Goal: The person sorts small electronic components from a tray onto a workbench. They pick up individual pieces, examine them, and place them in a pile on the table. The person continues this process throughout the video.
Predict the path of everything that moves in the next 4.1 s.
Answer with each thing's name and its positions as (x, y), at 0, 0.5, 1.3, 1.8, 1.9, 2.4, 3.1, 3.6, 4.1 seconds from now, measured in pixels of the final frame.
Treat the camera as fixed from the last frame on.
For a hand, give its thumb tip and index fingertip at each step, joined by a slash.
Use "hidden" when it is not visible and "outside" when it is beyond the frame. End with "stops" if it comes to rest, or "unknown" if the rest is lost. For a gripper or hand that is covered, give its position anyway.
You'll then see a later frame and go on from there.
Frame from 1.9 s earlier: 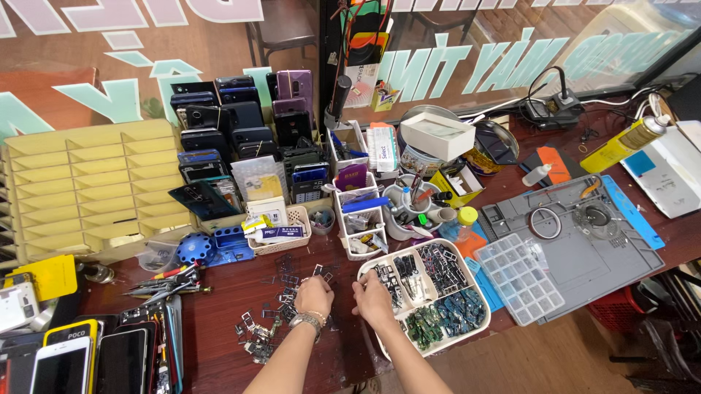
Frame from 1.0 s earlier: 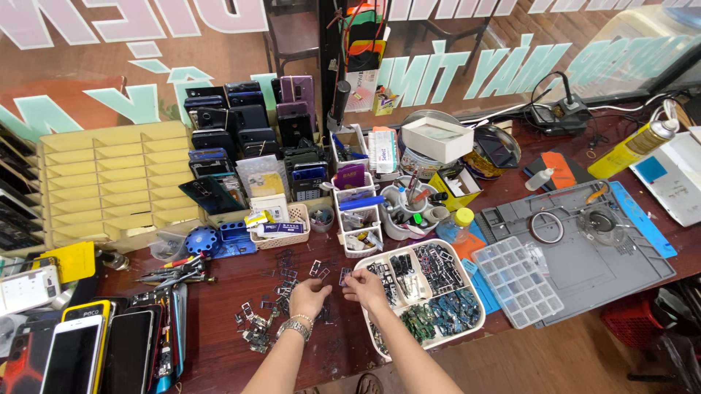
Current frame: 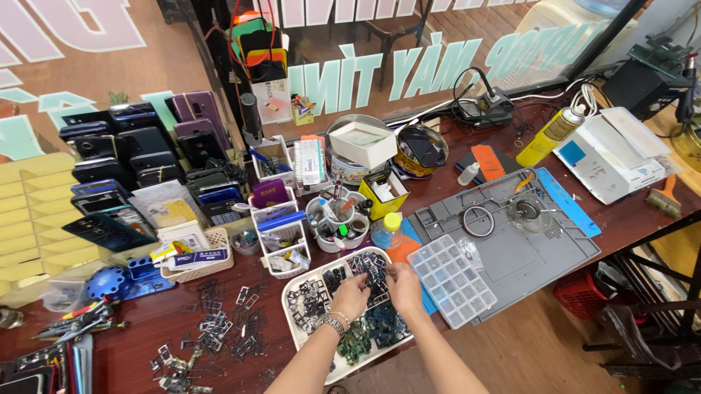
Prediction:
black SIM tray: hidden hidden hidden hidden hidden hidden (250, 308) (246, 296) (278, 299)
left hand: (368, 289)/(365, 274) (358, 283)/(355, 271) (233, 312)/(234, 308) (196, 326)/(195, 322) (200, 327)/(200, 321) (206, 322)/(207, 316) (228, 317)/(223, 313) (239, 308)/(242, 302) (273, 297)/(273, 293)
right hand: (389, 277)/(388, 268) (371, 274)/(372, 267) (265, 303)/(270, 301) (225, 328)/(222, 316) (218, 332)/(217, 318) (235, 316)/(239, 313) (255, 309)/(258, 307) (254, 304)/(254, 300) (283, 300)/(282, 299)

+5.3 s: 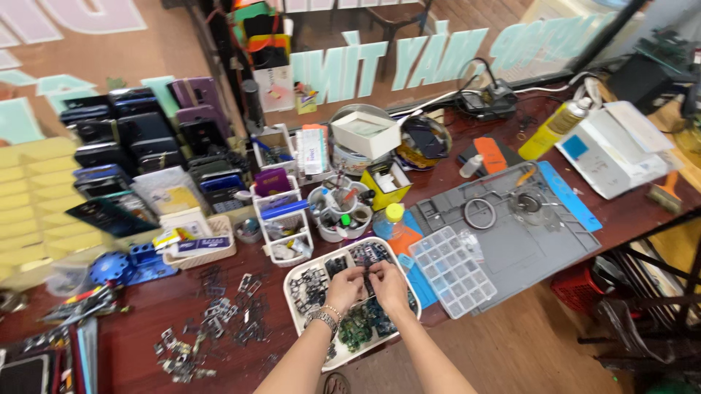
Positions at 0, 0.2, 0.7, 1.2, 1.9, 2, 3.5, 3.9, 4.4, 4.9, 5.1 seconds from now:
dark gray SIM tray: hidden hidden hidden (228, 315) (216, 307) (218, 308) hidden hidden hidden hidden hidden
left hand: (361, 278)/(363, 269) (342, 277)/(345, 272) (252, 300)/(255, 295) (202, 321)/(205, 312) (207, 318)/(209, 304) (207, 317)/(210, 304) (331, 292)/(330, 285) (270, 294)/(271, 290) (232, 295)/(234, 293) (232, 293)/(234, 291) (237, 289)/(238, 286)
right hand: (372, 276)/(374, 270) (349, 278)/(351, 275) (277, 299)/(278, 293) (238, 311)/(233, 304) (229, 302)/(225, 292) (232, 301)/(232, 294) (339, 288)/(343, 285) (283, 290)/(286, 286) (257, 281)/(259, 270) (260, 285)/(267, 279) (262, 280)/(266, 280)

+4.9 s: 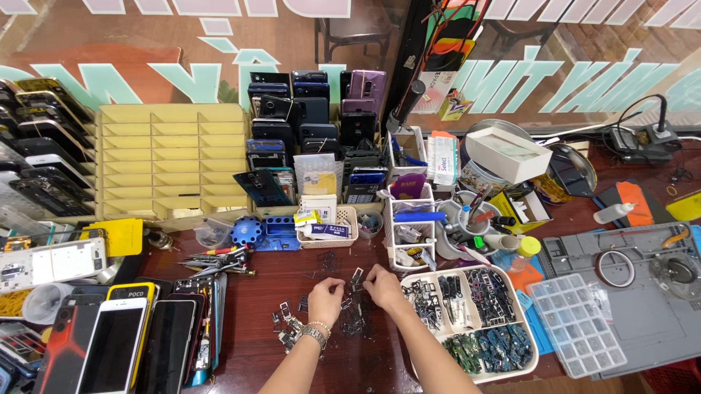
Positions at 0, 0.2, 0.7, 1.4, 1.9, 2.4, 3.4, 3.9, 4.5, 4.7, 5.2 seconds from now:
blue-gray SIM tray: hidden hidden (379, 272) (367, 283) (370, 286) (388, 289) (504, 305) hidden hidden hidden hidden
left hand: (341, 285)/(341, 283) (347, 282)/(346, 279) (361, 285)/(359, 280) (360, 284)/(359, 280) (364, 288)/(365, 284) (387, 289)/(385, 288) (489, 306)/(487, 297) (501, 310)/(498, 302) (429, 299)/(427, 293) (406, 300)/(404, 294) (314, 310)/(311, 308)
right hand: (364, 284)/(371, 279) (368, 279)/(370, 280) (384, 280)/(385, 278) (373, 284)/(373, 281) (375, 288)/(373, 288) (391, 294)/(392, 297) (520, 311)/(522, 306) (511, 309)/(515, 303) (436, 297)/(439, 294) (413, 300)/(415, 296) (347, 313)/(345, 310)

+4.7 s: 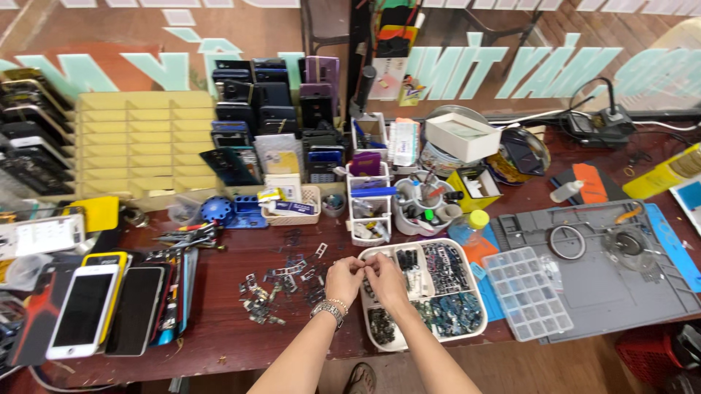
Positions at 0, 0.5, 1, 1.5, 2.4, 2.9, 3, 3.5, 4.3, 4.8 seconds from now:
small green circuit board: hidden hidden (282, 286) (299, 274) (415, 307) (414, 312) hidden hidden hidden hidden
left hand: (362, 269)/(361, 265) (279, 282)/(277, 280) (276, 293)/(274, 289) (299, 276)/(297, 274) (399, 313)/(402, 316) (403, 323)/(407, 309) (400, 315)/(405, 303) (371, 282)/(374, 282) (255, 290)/(253, 286) (255, 291)/(255, 286)
right hand: (367, 269)/(370, 266) (307, 283)/(306, 280) (295, 291)/(291, 285) (300, 272)/(302, 272) (426, 310)/(427, 305) (419, 317)/(426, 312) (419, 313)/(425, 310) (379, 283)/(383, 282) (285, 287)/(287, 282) (264, 290)/(268, 281)

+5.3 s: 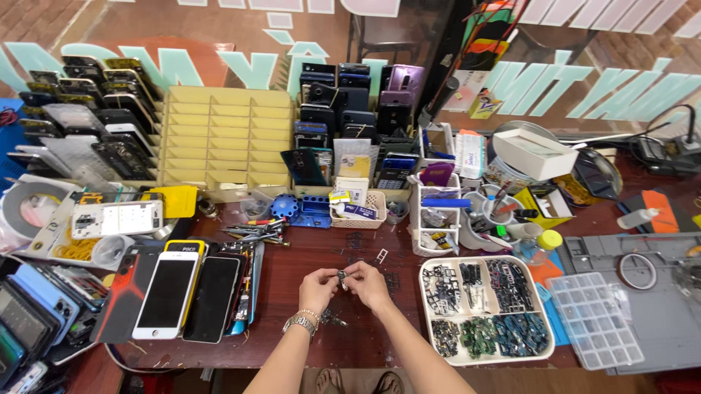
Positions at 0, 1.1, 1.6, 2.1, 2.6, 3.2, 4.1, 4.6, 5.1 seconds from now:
small dark circuit board with metal connector: (342, 278) (430, 299) (439, 319) hidden hidden hidden hidden hidden hidden
left hand: (336, 279)/(336, 274) (427, 299)/(425, 298) (430, 317)/(424, 314) (427, 321)/(422, 317) (363, 280)/(359, 275) (365, 278)/(360, 275) (434, 322)/(434, 318) (434, 319)/(433, 316) (396, 289)/(397, 287)
right hand: (347, 280)/(347, 274) (437, 301)/(434, 296) (447, 328)/(452, 320) (440, 330)/(446, 325) (390, 293)/(394, 287) (385, 286)/(387, 281) (449, 331)/(449, 328) (444, 345)/(447, 338) (404, 297)/(408, 292)

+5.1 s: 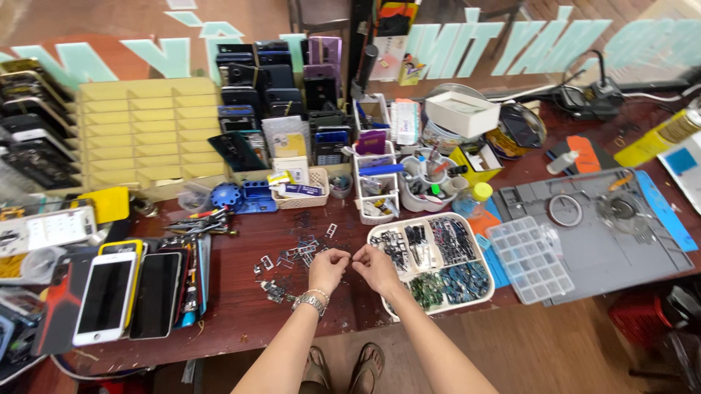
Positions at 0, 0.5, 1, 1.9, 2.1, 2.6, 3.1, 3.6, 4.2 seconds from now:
small metallic flex connector: hidden hidden (284, 285) (380, 272) (389, 275) hidden hidden hidden hidden
silver SIM tray: hidden (306, 247) (306, 247) (306, 247) (306, 247) (306, 247) (301, 245) (317, 237) (336, 226)
left hand: (346, 259)/(348, 257) (292, 264)/(291, 261) (273, 288)/(270, 284) (376, 272)/(377, 272) (383, 279)/(382, 275) (335, 266)/(333, 267) (290, 248)/(288, 248) (284, 229)/(281, 217) (330, 234)/(329, 230)
right hand: (354, 265)/(358, 260) (313, 278)/(315, 271) (299, 296)/(300, 290) (381, 277)/(382, 269) (390, 286)/(390, 277) (355, 267)/(360, 258) (312, 247)/(313, 240) (310, 245)/(312, 237) (336, 228)/(337, 227)

